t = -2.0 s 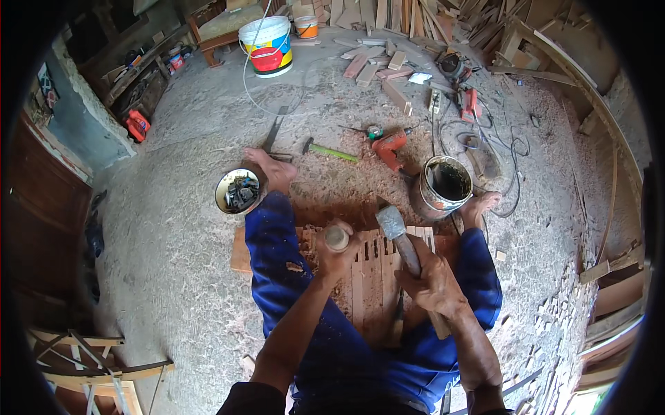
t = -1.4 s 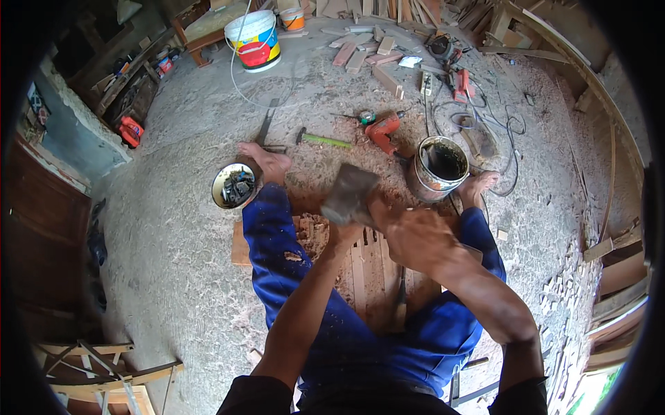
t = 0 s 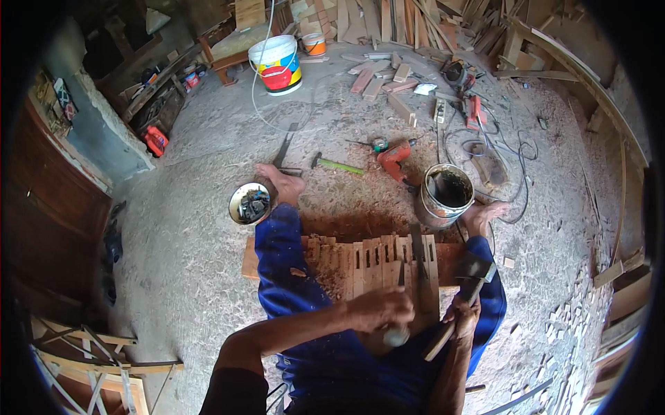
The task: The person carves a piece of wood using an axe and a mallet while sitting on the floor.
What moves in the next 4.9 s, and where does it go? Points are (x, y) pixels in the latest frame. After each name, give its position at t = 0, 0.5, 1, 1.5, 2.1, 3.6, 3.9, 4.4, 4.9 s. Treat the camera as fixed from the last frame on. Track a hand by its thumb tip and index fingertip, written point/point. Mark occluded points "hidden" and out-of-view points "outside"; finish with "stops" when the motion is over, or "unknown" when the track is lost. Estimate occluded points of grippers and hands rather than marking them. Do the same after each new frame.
axe with wooden handle: (464, 302) (454, 297) (450, 297) (443, 295) (358, 233) (419, 301) (409, 308) (410, 312) (368, 276)
narrow chisel with mushroomed wooden handle: (397, 316) (354, 212) (334, 219) (372, 227) hidden (337, 210) (331, 214) (317, 235) hidden
left hand: (393, 321)/(411, 316) (370, 220)/(358, 197) (359, 214)/(353, 219) (393, 232)/(387, 228) (368, 232)/(363, 218) (374, 200)/(359, 206) (358, 210)/(350, 214) (339, 227)/(333, 230) (337, 250)/(359, 241)
right hand: (457, 300)/(464, 286) (447, 299)/(452, 286) (442, 300)/(447, 289) (434, 298)/(439, 281) (386, 258)/(368, 218) (404, 312)/(410, 294) (396, 319)/(401, 301) (397, 320)/(407, 298) (384, 298)/(373, 271)

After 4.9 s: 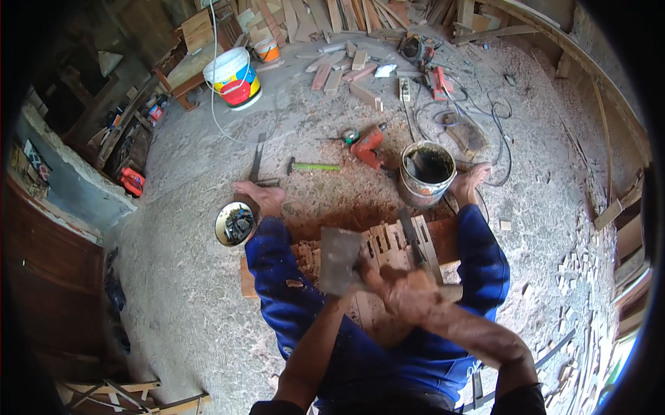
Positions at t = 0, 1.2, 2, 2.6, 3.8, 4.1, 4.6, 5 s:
axe with wooden handle: (366, 273) (344, 211) (339, 188) (342, 195) (393, 273) (392, 272) (398, 290) (383, 297)
narrow chisel with mushroomed wooden handle: hidden hidden (331, 205) (323, 200) (333, 218) (302, 172) (318, 228) (278, 264)
left hand: (331, 252)/(350, 238) (356, 208)/(350, 199) (349, 197)/(348, 193) (337, 193)/(329, 189) (341, 190)/(338, 195) (323, 156)/(316, 162) (338, 213)/(329, 210) (295, 255)/(285, 246)
right hand: (387, 291)/(369, 266) (384, 231)/(371, 209) (378, 211)/(366, 189) (381, 230)/(375, 208) (394, 306)/(392, 294) (396, 305)/(392, 296) (404, 309)/(410, 294) (357, 272)/(352, 263)

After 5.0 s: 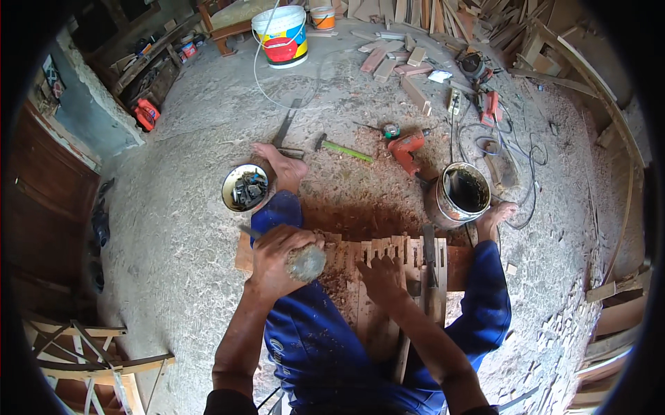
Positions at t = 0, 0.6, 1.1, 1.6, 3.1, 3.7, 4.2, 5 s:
axe with wooden handle: (405, 330) (405, 330) (405, 316) (407, 318) (401, 320) stops
narrow chisel with mushroomed wooden handle: (297, 258) (265, 238) (327, 218) (296, 232) (456, 266) (527, 321) hidden hidden
left hand: (318, 251)/(311, 241) (297, 212)/(278, 209) (356, 209)/(341, 200) (324, 218)/(303, 205) (334, 256)/(339, 226) (264, 363)/(257, 359) (271, 355)/(267, 350) (273, 354)/(271, 349)
right hand: (366, 276)/(363, 266) (405, 236)/(412, 229) (396, 321)/(402, 309) (405, 316)/(421, 299) (449, 268)/(442, 269) (519, 326)/(517, 331) (445, 368)/(447, 371) (443, 377)/(449, 377)

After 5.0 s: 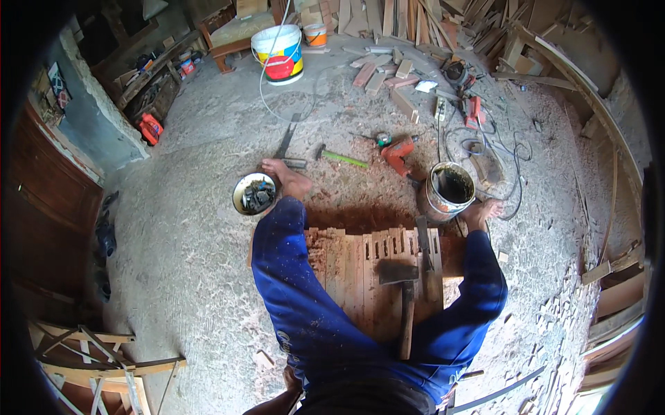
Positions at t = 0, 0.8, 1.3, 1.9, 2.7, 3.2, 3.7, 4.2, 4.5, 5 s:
axe with wooden handle: (406, 300) (406, 300) (406, 300) (398, 300) (416, 305) (416, 305) (416, 304) (416, 304) (416, 304) (421, 286)
narrow chisel with mushroomed wooden handle: hidden (506, 324) (296, 231) (344, 208) (359, 215) (370, 216) (359, 219) (360, 218) (372, 214) (373, 218)
left hand: (284, 347)/(282, 344) (260, 313)/(259, 302) (315, 220)/(305, 211) (363, 217)/(350, 194) (378, 217)/(372, 214) (390, 220)/(383, 208) (380, 220)/(370, 213) (380, 221)/(372, 216) (389, 214)/(384, 212) (389, 217)/(384, 216)
right hand: (448, 363)/(453, 363) (491, 341)/(492, 335) (362, 250)/(362, 228) (403, 281)/(411, 276) (407, 309)/(409, 295) (407, 308)/(408, 294) (406, 308)/(408, 294) (406, 309)/(408, 294) (407, 308)/(409, 294) (406, 296)/(416, 270)

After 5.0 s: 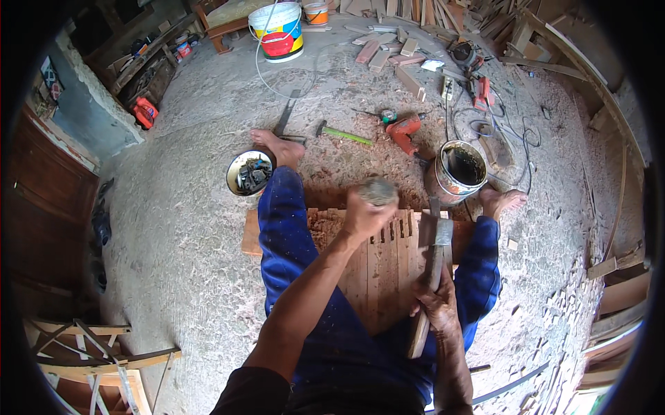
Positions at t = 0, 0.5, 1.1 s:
axe with wooden handle: (432, 275) (461, 194) (602, 200)
narrow chisel with mushroomed wooden handle: (377, 197) (357, 203) (373, 208)
left hand: (395, 197)/(390, 195) (379, 207)/(376, 201) (394, 212)/(386, 205)
right hand: (415, 286)/(426, 256) (438, 243)/(452, 180) (552, 160)/(558, 152)

